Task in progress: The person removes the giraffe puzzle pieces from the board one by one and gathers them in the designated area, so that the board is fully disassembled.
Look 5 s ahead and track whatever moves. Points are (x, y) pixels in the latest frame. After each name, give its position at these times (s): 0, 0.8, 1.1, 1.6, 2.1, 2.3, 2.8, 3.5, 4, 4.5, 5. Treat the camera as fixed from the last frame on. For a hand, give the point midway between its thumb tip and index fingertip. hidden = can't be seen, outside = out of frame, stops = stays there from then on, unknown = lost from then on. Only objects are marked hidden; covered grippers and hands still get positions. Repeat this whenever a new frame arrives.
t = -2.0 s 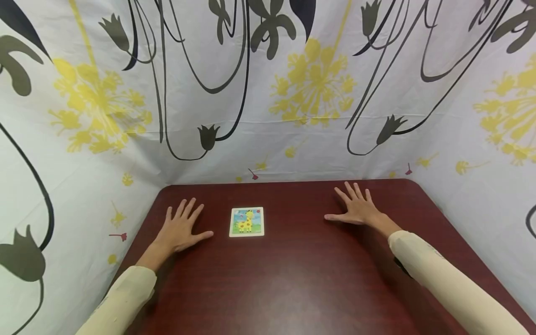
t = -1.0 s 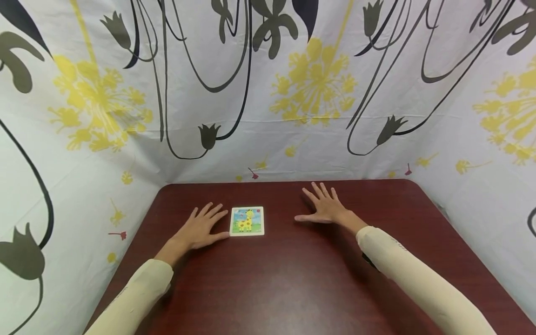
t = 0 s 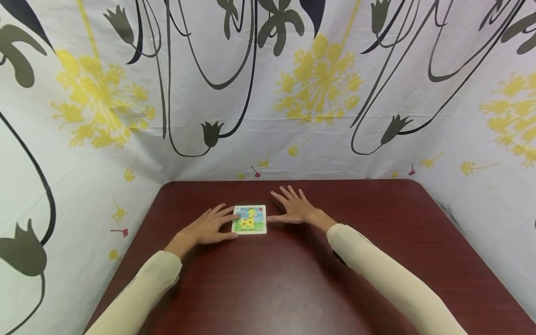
right hand: (276, 205) (256, 207) (252, 209) stops

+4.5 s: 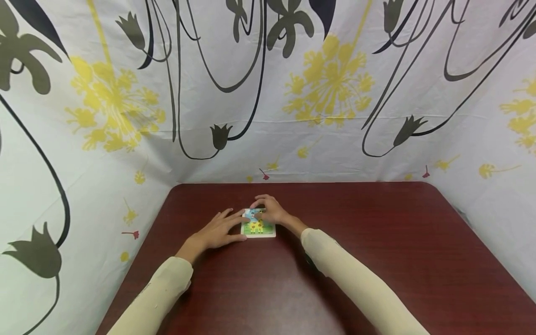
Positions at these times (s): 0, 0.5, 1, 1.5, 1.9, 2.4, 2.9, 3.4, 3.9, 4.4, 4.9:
light blue and white corner puzzle piece: (250, 213) (250, 212) (249, 213) (256, 207) (273, 203) (286, 209) stops
right hand: (258, 213) (257, 213) (256, 211) (263, 204) (280, 200) (294, 205) (293, 206) (293, 206) (286, 204) (270, 209) (261, 213)

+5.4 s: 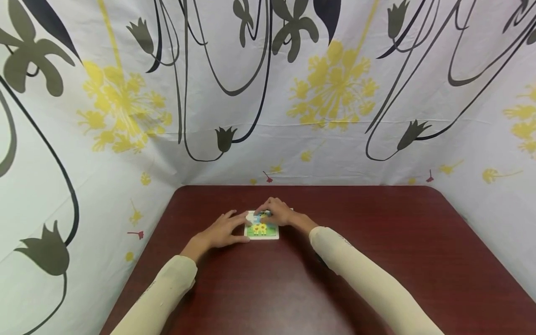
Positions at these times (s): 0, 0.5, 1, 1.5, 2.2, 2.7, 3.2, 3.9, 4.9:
blue and yellow giraffe head puzzle piece: (261, 215) (261, 214) (264, 211) (281, 206) (301, 206) (303, 211) (302, 212) hidden (305, 212)
right hand: (263, 218) (262, 216) (267, 209) (284, 204) (305, 204) (306, 208) (306, 210) (296, 209) (273, 217)

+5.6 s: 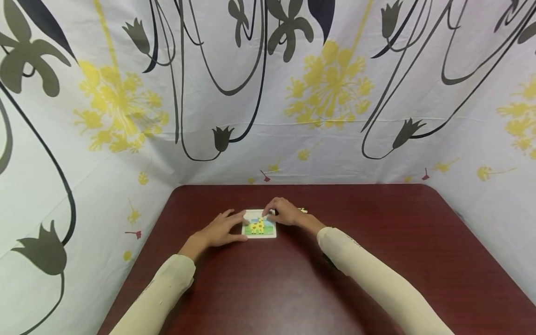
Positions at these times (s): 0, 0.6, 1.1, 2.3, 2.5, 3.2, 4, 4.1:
blue corner puzzle piece with red mark: (271, 213) (268, 212) (279, 208) (316, 208) stops
right hand: (270, 217) (271, 210) (281, 203) (318, 203) (319, 206) (317, 206) (274, 213) (267, 215)

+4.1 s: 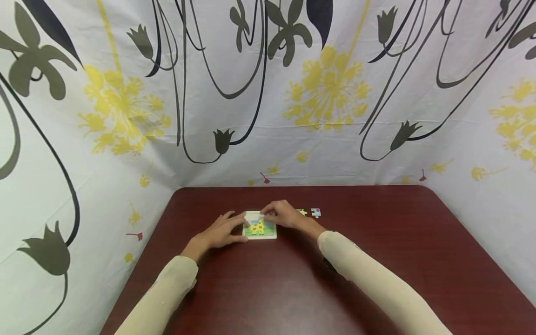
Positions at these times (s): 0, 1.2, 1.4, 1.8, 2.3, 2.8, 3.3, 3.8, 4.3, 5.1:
blue and green edge puzzle piece: (251, 225) (251, 222) (251, 222) (251, 221) (259, 217) (279, 218) (285, 222) stops
right hand: (268, 216) (258, 223) (258, 223) (257, 221) (267, 215) (288, 216) (295, 221) (295, 223) (289, 218) (264, 222)

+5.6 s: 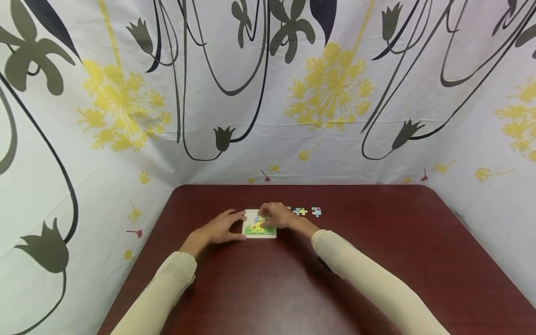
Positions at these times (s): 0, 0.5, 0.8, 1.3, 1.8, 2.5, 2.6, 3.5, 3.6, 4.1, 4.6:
yellow giraffe body puzzle piece: (259, 222) (259, 221) (259, 220) (272, 217) (292, 215) (304, 222) (303, 223) (303, 225) (303, 226) hidden hidden
right hand: (265, 221) (264, 219) (264, 217) (279, 212) (297, 211) (309, 218) (310, 219) (306, 219) (303, 218) (286, 219) (273, 222)

